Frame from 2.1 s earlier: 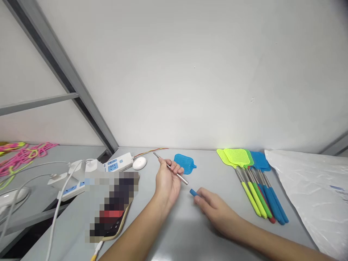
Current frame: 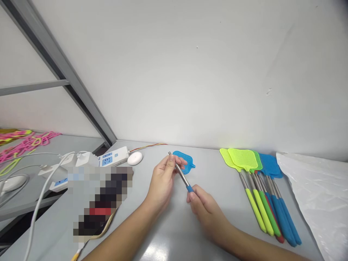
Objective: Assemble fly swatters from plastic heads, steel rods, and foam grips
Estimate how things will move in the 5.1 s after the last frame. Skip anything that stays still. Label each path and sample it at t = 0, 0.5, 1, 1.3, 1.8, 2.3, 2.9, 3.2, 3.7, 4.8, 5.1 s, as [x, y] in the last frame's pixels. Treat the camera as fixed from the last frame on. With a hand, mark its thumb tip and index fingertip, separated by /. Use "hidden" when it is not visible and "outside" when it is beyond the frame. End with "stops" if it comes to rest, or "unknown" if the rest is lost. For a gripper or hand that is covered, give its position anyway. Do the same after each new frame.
steel rod: [180, 172] [186, 175] [187, 176] [180, 172] [160, 162] [164, 164] [171, 166] [171, 166] [191, 176] [200, 168] [206, 176]
blue foam grip: [194, 196] [197, 198] [197, 198] [193, 194] [181, 184] [181, 188] [184, 191] [187, 190] [198, 210] [222, 178] [228, 185]
left hand: [174, 157]/[181, 165] [181, 161]/[188, 172] [184, 164]/[190, 175] [174, 160]/[183, 167] [151, 150]/[158, 154] [158, 153]/[164, 157] [166, 155]/[172, 158] [164, 155]/[175, 161] [190, 167]/[198, 178] [190, 173]/[183, 158] [189, 173]/[184, 162]
right hand: [191, 194]/[190, 205] [194, 194]/[194, 205] [193, 193]/[193, 205] [189, 195]/[185, 198] [189, 194]/[187, 205] [187, 203]/[200, 214] [186, 200]/[189, 213] [188, 196]/[195, 209] [189, 192]/[191, 203] [207, 173]/[209, 182] [215, 179]/[219, 189]

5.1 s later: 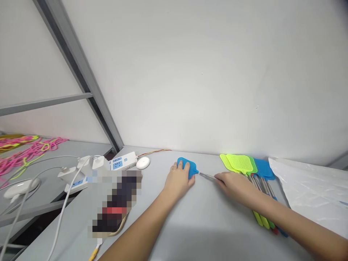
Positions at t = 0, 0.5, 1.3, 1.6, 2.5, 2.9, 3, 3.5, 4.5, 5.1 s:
steel rod: [209, 177] [212, 178] [216, 180] [216, 179] [216, 182] [216, 181] [215, 182] [216, 184] [216, 182] [204, 181]
blue foam grip: [229, 185] [234, 186] [238, 188] [238, 187] [238, 189] [237, 189] [237, 189] [238, 191] [237, 196] [224, 200]
blue plastic swatter head: [186, 167] [191, 169] [198, 169] [199, 167] [194, 173] [193, 172] [193, 173] [194, 174] [194, 163] [185, 158]
left hand: [194, 175]/[189, 166] [196, 178]/[193, 169] [199, 180]/[196, 168] [198, 177]/[192, 162] [190, 163]/[188, 162] [188, 161]/[187, 164] [188, 161]/[187, 164] [190, 163]/[188, 165] [197, 169]/[208, 170] [191, 165]/[195, 167]
right hand: [218, 179]/[222, 188] [222, 181]/[219, 185] [229, 185]/[223, 181] [230, 185]/[224, 180] [232, 188]/[223, 183] [231, 189]/[223, 182] [231, 189]/[223, 182] [234, 190]/[223, 184] [230, 193]/[220, 181] [222, 202]/[219, 210]

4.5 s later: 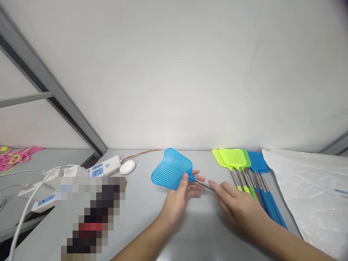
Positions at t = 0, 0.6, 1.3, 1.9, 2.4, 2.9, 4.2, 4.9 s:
steel rod: [205, 185] [191, 185] [193, 189] [192, 188] [186, 184] [186, 182] [194, 184] [265, 178]
blue foam grip: [228, 199] [215, 205] [211, 211] [209, 211] [204, 204] [202, 205] [205, 218] [290, 215]
blue plastic swatter head: [172, 170] [164, 164] [168, 162] [168, 162] [164, 157] [167, 158] [185, 149] [248, 150]
left hand: [182, 173]/[196, 172] [176, 169]/[182, 169] [183, 173]/[194, 180] [185, 175]/[199, 183] [179, 170]/[189, 177] [180, 170]/[190, 172] [199, 184]/[200, 193] [208, 196]/[212, 207]
right hand: [221, 196]/[209, 183] [211, 208]/[209, 217] [208, 210]/[199, 210] [205, 211]/[198, 213] [202, 211]/[200, 215] [202, 210]/[200, 218] [203, 221]/[209, 223] [277, 195]/[275, 203]

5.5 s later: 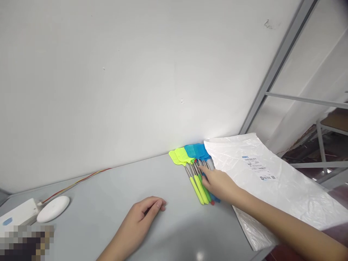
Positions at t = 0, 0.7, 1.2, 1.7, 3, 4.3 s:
left hand: [162, 202]/[165, 210] [156, 207]/[157, 193] unknown
right hand: [205, 177]/[200, 167] [159, 218]/[155, 198] [153, 225]/[155, 194] [154, 221]/[156, 191] unknown

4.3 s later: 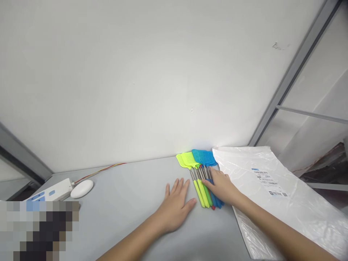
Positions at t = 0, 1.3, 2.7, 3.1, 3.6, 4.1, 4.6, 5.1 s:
blue plastic swatter head: [199, 157] [122, 191] [132, 181] [131, 184] stops
bunch of colorful fly swatters: [203, 175] [150, 190] [153, 172] stops
lime green fly swatter: [192, 175] [149, 199] [158, 185] [162, 205] [164, 202] [161, 207] [162, 201] [158, 208]
left hand: [194, 199]/[190, 180] [162, 196]/[156, 180] [140, 192]/[139, 176] [133, 192]/[132, 178] [158, 207]/[157, 204] [152, 212]/[146, 218] [151, 206]/[148, 209] [156, 208]/[160, 211]
right hand: [204, 179]/[206, 169] [161, 199]/[152, 188] [170, 179]/[168, 180] [174, 199]/[170, 197] [175, 198]/[171, 197] [174, 200]/[175, 199] [175, 197]/[177, 196] [171, 203]/[176, 199]

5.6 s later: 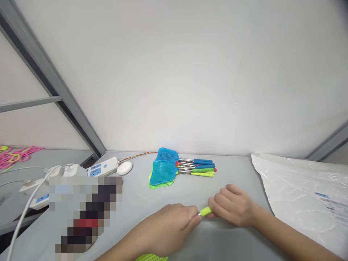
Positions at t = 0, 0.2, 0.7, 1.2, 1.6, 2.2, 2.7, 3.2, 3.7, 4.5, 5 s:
lime green fly swatter: [190, 220] [190, 217] [187, 206] [190, 187] [188, 192] [182, 188] [193, 176] [191, 184] [187, 182] [189, 182] [194, 182]
left hand: [198, 216]/[189, 233] [197, 215]/[189, 228] [192, 205]/[192, 208] [189, 189]/[188, 204] [196, 185]/[193, 201] [190, 183]/[187, 197] [186, 174]/[192, 179] [189, 175]/[197, 185] [182, 173]/[192, 182] [186, 172]/[193, 181] [189, 174]/[197, 184]
right hand: [209, 215]/[212, 204] [209, 211]/[214, 203] [204, 206]/[214, 206] [204, 201]/[206, 207] [203, 204]/[208, 214] [202, 204]/[204, 210] [206, 192]/[209, 207] [204, 198]/[207, 214] [204, 199]/[209, 205] [205, 198]/[209, 209] [206, 197]/[203, 200]

